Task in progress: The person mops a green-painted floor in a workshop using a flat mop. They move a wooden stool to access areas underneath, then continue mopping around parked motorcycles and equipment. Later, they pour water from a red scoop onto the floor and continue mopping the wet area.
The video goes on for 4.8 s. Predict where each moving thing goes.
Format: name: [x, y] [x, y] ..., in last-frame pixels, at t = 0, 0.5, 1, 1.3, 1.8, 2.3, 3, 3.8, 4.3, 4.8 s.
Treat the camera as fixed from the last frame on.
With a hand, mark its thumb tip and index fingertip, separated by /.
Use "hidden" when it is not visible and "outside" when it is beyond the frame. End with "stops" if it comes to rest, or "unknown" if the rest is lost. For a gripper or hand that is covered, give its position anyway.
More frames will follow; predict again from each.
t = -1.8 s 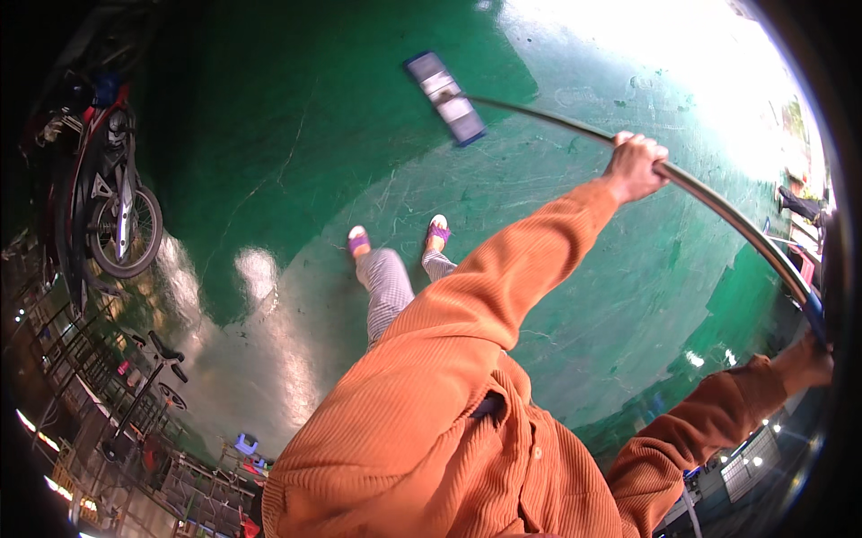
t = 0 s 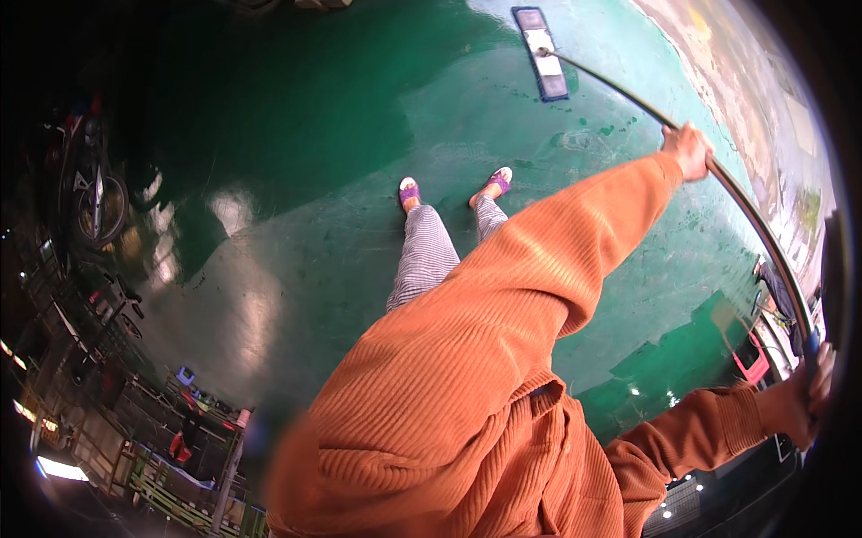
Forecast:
flat mop with steel handle and blue pad: [653, 112] [338, 197] [245, 286] [251, 293] [273, 296] [183, 318] [138, 336] [119, 332] [125, 339] [137, 353]
left hand: [705, 177]/[706, 168] [410, 187]/[402, 184] [282, 275]/[275, 267] [305, 266]/[298, 272] [363, 288]/[359, 273] [284, 376]/[282, 371] [251, 390]/[257, 387] [205, 390]/[207, 388] [170, 371]/[170, 367] [159, 337]/[152, 333]

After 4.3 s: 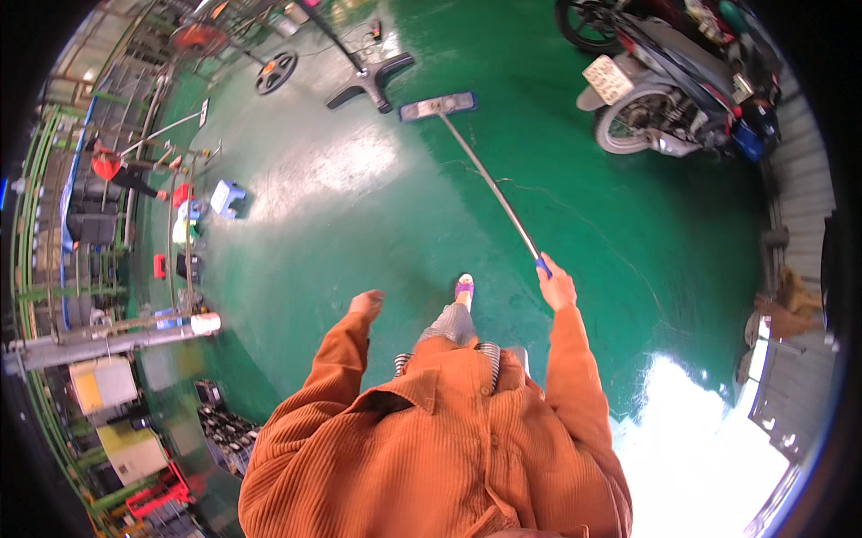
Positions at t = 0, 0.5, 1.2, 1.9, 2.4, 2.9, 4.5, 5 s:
flat mop with steel handle and blue pad: [488, 178] [575, 315] [715, 415] [762, 482] hidden hidden hidden hidden
left hand: [379, 304]/[383, 296] [558, 333]/[570, 318] [694, 416]/[699, 409] unknown
right hand: [540, 268]/[544, 255] [626, 445]/[633, 436] [737, 507]/[738, 504] outside [641, 507]/[637, 505] outside outside outside

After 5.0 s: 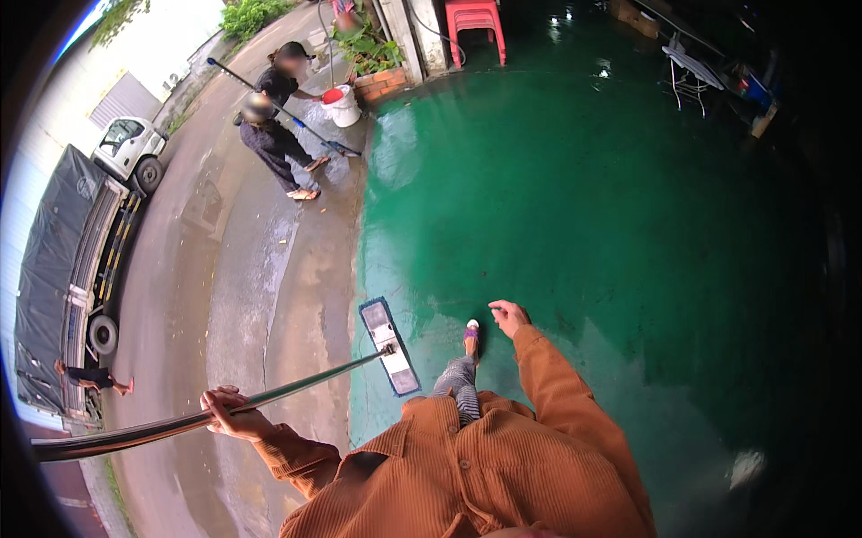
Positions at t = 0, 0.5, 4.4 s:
flat mop with steel handle and blue pad: [276, 394] [350, 135] [449, 31]
left hand: [204, 397]/[231, 410] [313, 106]/[322, 124] outside
right hand: [494, 316]/[492, 310] [579, 370]/[584, 370] [429, 100]/[431, 97]

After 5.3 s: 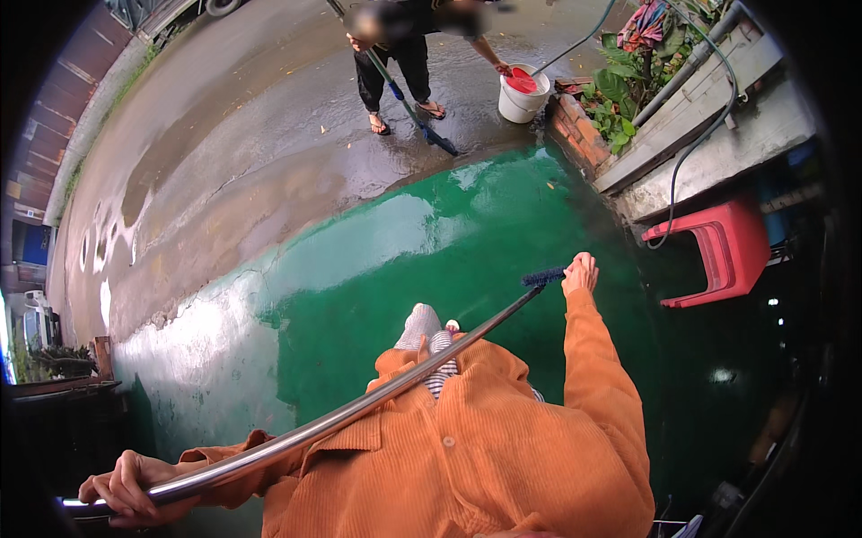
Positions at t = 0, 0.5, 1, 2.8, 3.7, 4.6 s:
flat mop with steel handle and blue pad: [397, 386] [472, 224] [507, 146] [540, 44] [548, 61] [494, 80]
left hand: [118, 528]/[85, 489] [144, 169]/[152, 129] [296, 57]/[322, 72] [537, 64]/[523, 59] [540, 84]/[541, 85] [483, 43]/[495, 50]
right hand: [568, 272]/[570, 272] [604, 261]/[607, 259] [591, 188]/[592, 182] [559, 67]/[538, 44] [583, 59]/[567, 43] [520, 117]/[512, 116]

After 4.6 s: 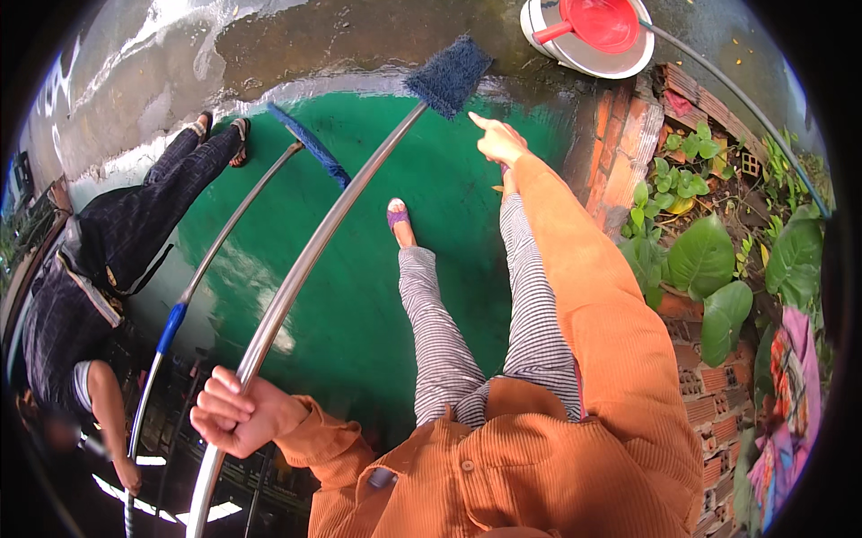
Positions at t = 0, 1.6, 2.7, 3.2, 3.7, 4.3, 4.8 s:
flat mop with steel handle and blue pad: [310, 256] [314, 202] [298, 203] [308, 203] [273, 192] [279, 185] [301, 178]
red plastic water scoop: [599, 22] [577, 53] [599, 22] [585, 32] [518, 57] [524, 46] [596, 36]
left hand: [193, 421]/[229, 429] [137, 400]/[182, 416] [133, 385]/[174, 401] [133, 404]/[173, 421] [93, 359]/[133, 375] [95, 362]/[133, 380] [90, 383]/[136, 407]
right hand: [480, 139]/[476, 114] [610, 93]/[617, 99] [601, 66]/[616, 49] [611, 54]/[610, 52] [562, 101]/[555, 92] [539, 91]/[549, 72] [601, 50]/[601, 53]

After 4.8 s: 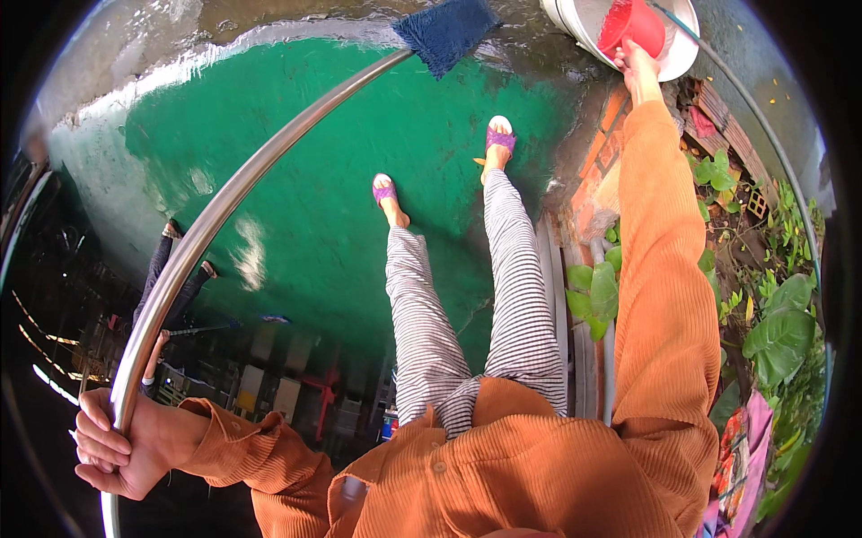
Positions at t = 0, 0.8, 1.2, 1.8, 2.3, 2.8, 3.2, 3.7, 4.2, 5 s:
flat mop with steel handle and blue pad: [236, 188] [212, 179] [213, 188] [222, 191] [186, 191] [112, 290] hidden hidden outside [541, 493]
red plastic water scoop: [632, 28] [590, 40] [618, 36] [628, 25] [607, 40] [687, 52] [690, 84] stops
right hand: [634, 45]/[633, 48] [641, 121]/[625, 97] [615, 102]/[627, 84] [629, 47]/[628, 47] [620, 118]/[617, 97] [631, 91]/[659, 87] [554, 256]/[561, 241] [461, 337]/[468, 327] [429, 368]/[436, 359] [353, 354]/[355, 347]

